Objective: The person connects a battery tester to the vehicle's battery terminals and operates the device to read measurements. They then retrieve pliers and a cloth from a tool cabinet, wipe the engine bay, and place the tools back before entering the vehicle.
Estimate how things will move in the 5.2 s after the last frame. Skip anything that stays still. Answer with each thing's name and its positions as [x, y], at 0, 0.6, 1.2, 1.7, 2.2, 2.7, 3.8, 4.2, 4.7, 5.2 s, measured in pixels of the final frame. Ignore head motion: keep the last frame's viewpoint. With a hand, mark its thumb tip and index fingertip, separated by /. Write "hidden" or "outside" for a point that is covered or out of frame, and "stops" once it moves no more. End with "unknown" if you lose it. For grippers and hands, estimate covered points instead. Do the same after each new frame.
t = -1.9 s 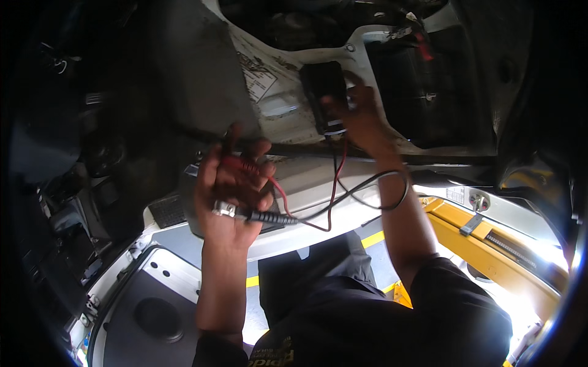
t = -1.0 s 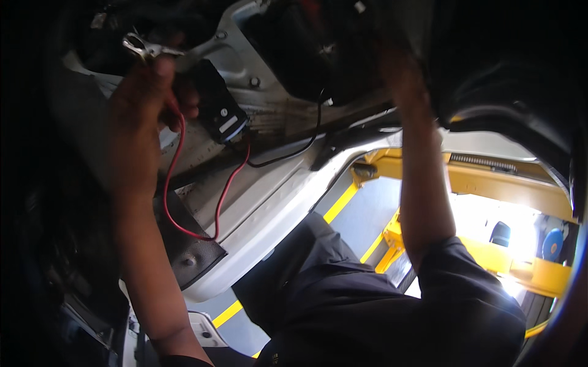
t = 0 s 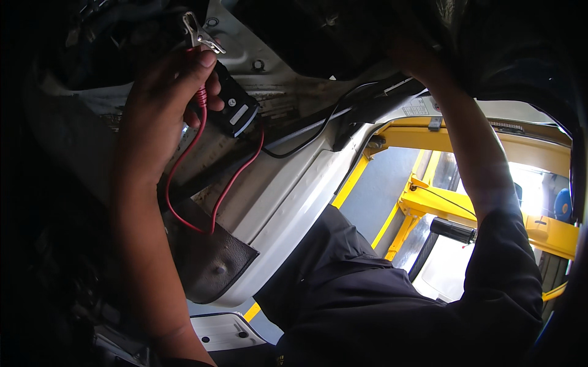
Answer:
red and black battery tester: [230, 103] [230, 103] [230, 103] [230, 103] [230, 103] [230, 103] [233, 67] [218, 88] [212, 92] [221, 75]
red alligator clamp with lead: [198, 50] [249, 32] hidden hidden hidden hidden outside stops
left hand: [209, 54]/[219, 55] [261, 28]/[259, 43] outside outside outside outside [211, 131]/[208, 101] [212, 138]/[203, 112] [191, 164]/[181, 140] [158, 236]/[151, 223]
right hand: [376, 25]/[373, 13] [327, 46]/[317, 25] [329, 11]/outside [338, 1]/[335, 1] outside outside [260, 63]/[218, 82] [235, 131]/[221, 89] [231, 140]/[217, 92] [225, 123]/[222, 74]

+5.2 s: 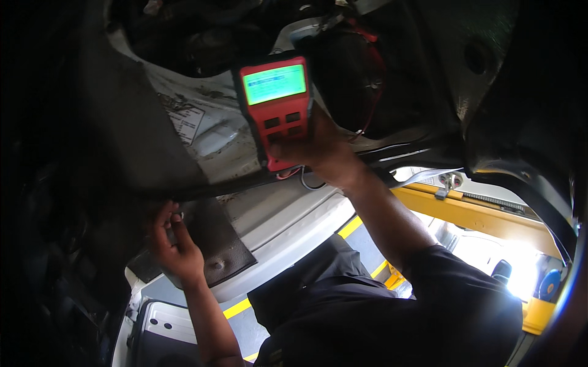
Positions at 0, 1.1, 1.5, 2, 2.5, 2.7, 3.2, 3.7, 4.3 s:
right hand: [270, 151]/[275, 105] [275, 133]/[273, 108] [276, 136]/[274, 109] [276, 152]/[277, 110] [273, 148]/[276, 107] [272, 148]/[275, 107] [271, 146]/[276, 110] [277, 129]/[275, 108] [271, 137]/[271, 112]

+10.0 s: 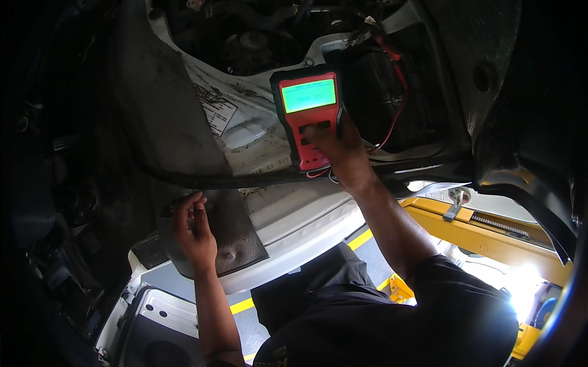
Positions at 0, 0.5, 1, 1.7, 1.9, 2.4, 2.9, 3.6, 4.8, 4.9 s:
right hand: [307, 129]/[307, 111] [305, 131]/[306, 112] [305, 129]/[305, 113] [296, 142]/[304, 114] [297, 140]/[304, 116] stops

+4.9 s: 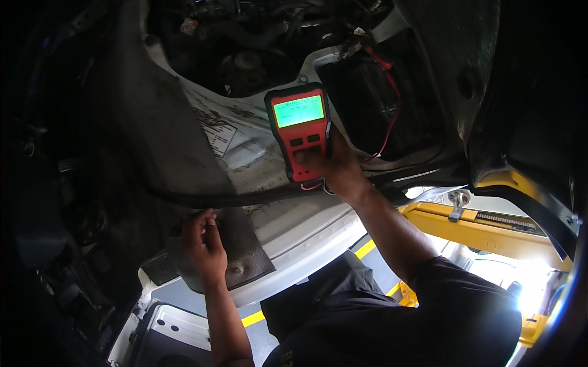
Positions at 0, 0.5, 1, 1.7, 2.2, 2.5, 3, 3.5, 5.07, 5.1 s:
red and black battery tester: [300, 131] [266, 177] [257, 194] [264, 206] [271, 205] stops
left hand: [210, 222]/[210, 212] [240, 227]/[238, 215] [254, 222]/[261, 212] [194, 247]/[192, 238] [206, 250]/[203, 241] [206, 250]/[203, 242] [205, 252]/[203, 246] stops
right hand: [298, 157]/[304, 131] [280, 204]/[283, 163] [274, 230]/[273, 171] [280, 218]/[278, 178] [261, 178]/[263, 154] [277, 80]/[280, 74] [310, 39]/[312, 35] [314, 32]/[320, 30] [314, 35]/[321, 36] [314, 36]/[322, 36]

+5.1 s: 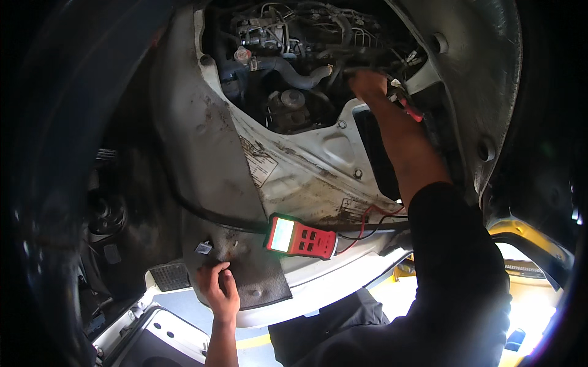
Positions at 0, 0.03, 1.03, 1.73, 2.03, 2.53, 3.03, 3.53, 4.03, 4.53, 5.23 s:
right hand: [353, 81]/[359, 82] [353, 82]/[359, 82] [362, 86]/[366, 84] [375, 92]/[373, 92] [366, 95]/[364, 94] [351, 82]/[357, 79] [356, 99]/[352, 92] [364, 94]/[362, 82] [389, 30]/[395, 31] [394, 44]/[403, 50] [397, 52]/[404, 57]

